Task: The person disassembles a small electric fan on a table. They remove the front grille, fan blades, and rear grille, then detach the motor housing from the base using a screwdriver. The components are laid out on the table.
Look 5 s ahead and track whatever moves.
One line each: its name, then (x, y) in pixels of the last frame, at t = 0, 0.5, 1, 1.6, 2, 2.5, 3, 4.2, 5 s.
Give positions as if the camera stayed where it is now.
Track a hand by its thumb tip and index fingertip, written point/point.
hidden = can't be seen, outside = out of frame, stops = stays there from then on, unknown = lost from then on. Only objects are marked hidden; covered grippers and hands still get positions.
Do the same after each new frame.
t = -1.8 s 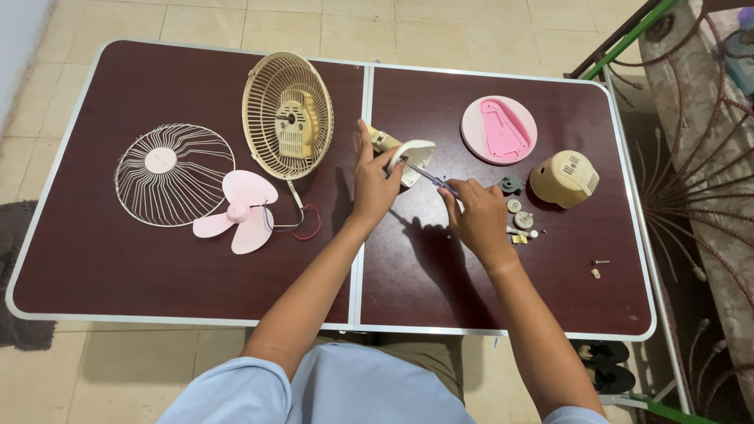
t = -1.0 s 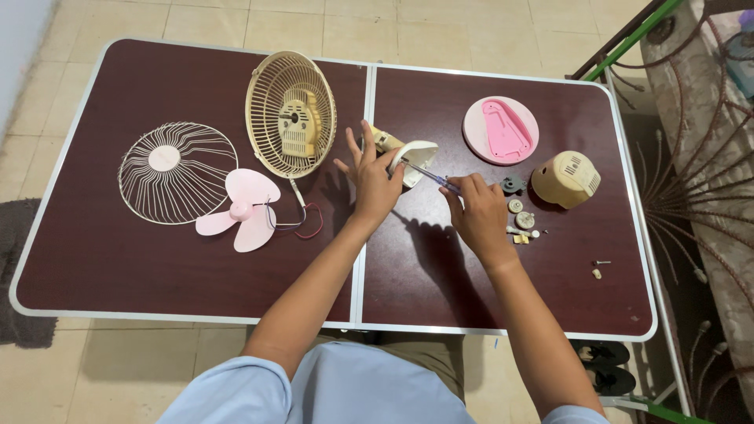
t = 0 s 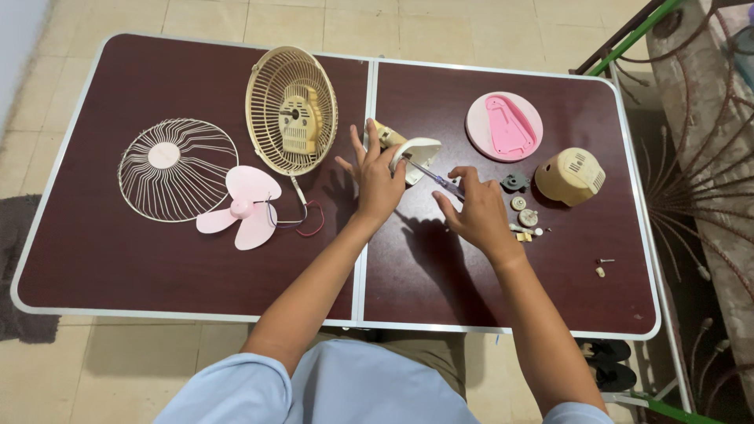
blue-handled screwdriver: (441, 180) (436, 176) (437, 178) (436, 181) (432, 185) (448, 197) (443, 206) hidden (430, 186)
cream fan base with neck: (408, 151) (408, 152) (408, 151) (405, 150) (408, 153) (406, 151) (402, 158) (401, 172) (401, 170)
left hand: (405, 164)/(404, 152) (405, 164)/(405, 153) (405, 163)/(406, 153) (403, 165)/(403, 153) (402, 168)/(401, 154) (404, 172)/(396, 152) (401, 189)/(390, 178) (383, 172)/(372, 139) (378, 161)/(380, 145)
right hand: (438, 198)/(454, 181) (442, 186)/(450, 188) (438, 186)/(449, 186) (434, 191)/(444, 187) (437, 190)/(440, 193) (449, 207)/(456, 202) (450, 220)/(457, 215) (395, 167)/(408, 137) (413, 171)/(408, 162)

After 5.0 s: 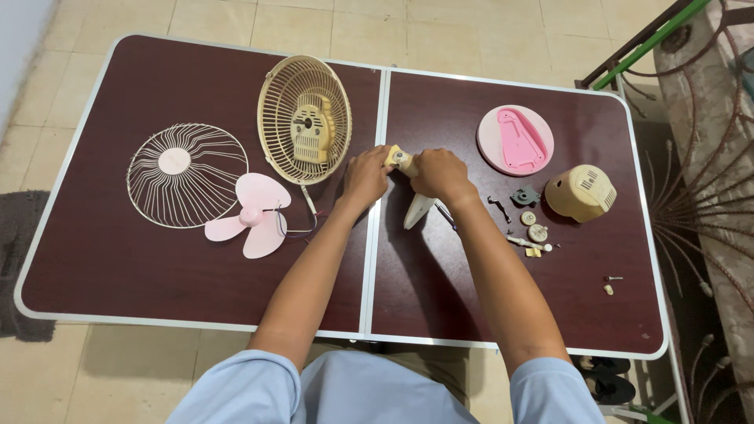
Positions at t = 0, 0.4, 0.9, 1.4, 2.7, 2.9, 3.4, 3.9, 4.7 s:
left hand: (388, 168)/(390, 153) (387, 164)/(392, 148) (394, 162)/(394, 137) (388, 170)/(382, 136) (332, 229)/(334, 221) (347, 213)/(341, 207) (349, 205)/(352, 200) (357, 226)/(349, 219) (361, 221)/(377, 184)
right hand: (424, 180)/(418, 171) (403, 169)/(417, 159) (426, 180)/(461, 153) (459, 214)/(457, 203) (398, 222)/(397, 199) (378, 228)/(377, 201) (354, 216)/(360, 178) (353, 233)/(354, 193) (377, 210)/(375, 203)

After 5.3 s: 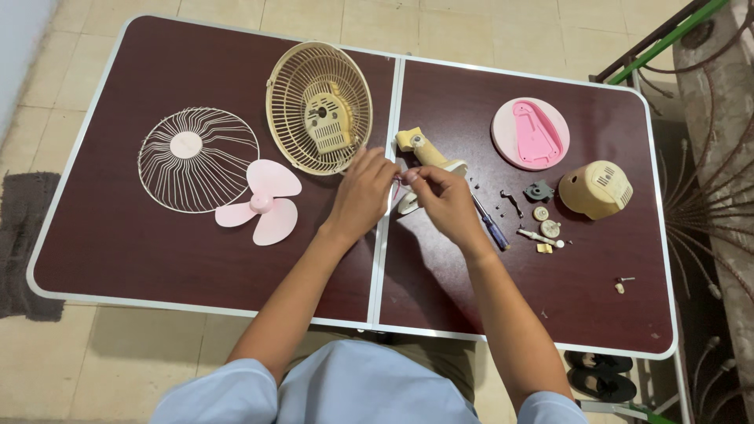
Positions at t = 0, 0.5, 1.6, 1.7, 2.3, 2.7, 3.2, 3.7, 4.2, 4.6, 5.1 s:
cream fan base with neck: (429, 163) (429, 163) (426, 184) (426, 180) (420, 189) (421, 188) (419, 189) (418, 189) (418, 186) (415, 187) (410, 192)
left hand: (388, 180)/(395, 169) (405, 182)/(413, 173) (398, 165)/(393, 169) (399, 164)/(398, 163) (402, 164)/(400, 145) (404, 174)/(409, 165) (397, 166)/(405, 158) (395, 173)/(409, 162) (406, 161)/(401, 155) (407, 164)/(405, 159) (403, 169)/(392, 162)
right hand: (410, 177)/(404, 179) (417, 173)/(413, 166) (428, 181)/(426, 159) (429, 178)/(428, 155) (426, 185)/(427, 157) (425, 184)/(425, 157) (422, 186)/(422, 157) (421, 187)/(423, 158) (419, 187)/(422, 156) (417, 187)/(422, 157) (413, 192)/(417, 162)

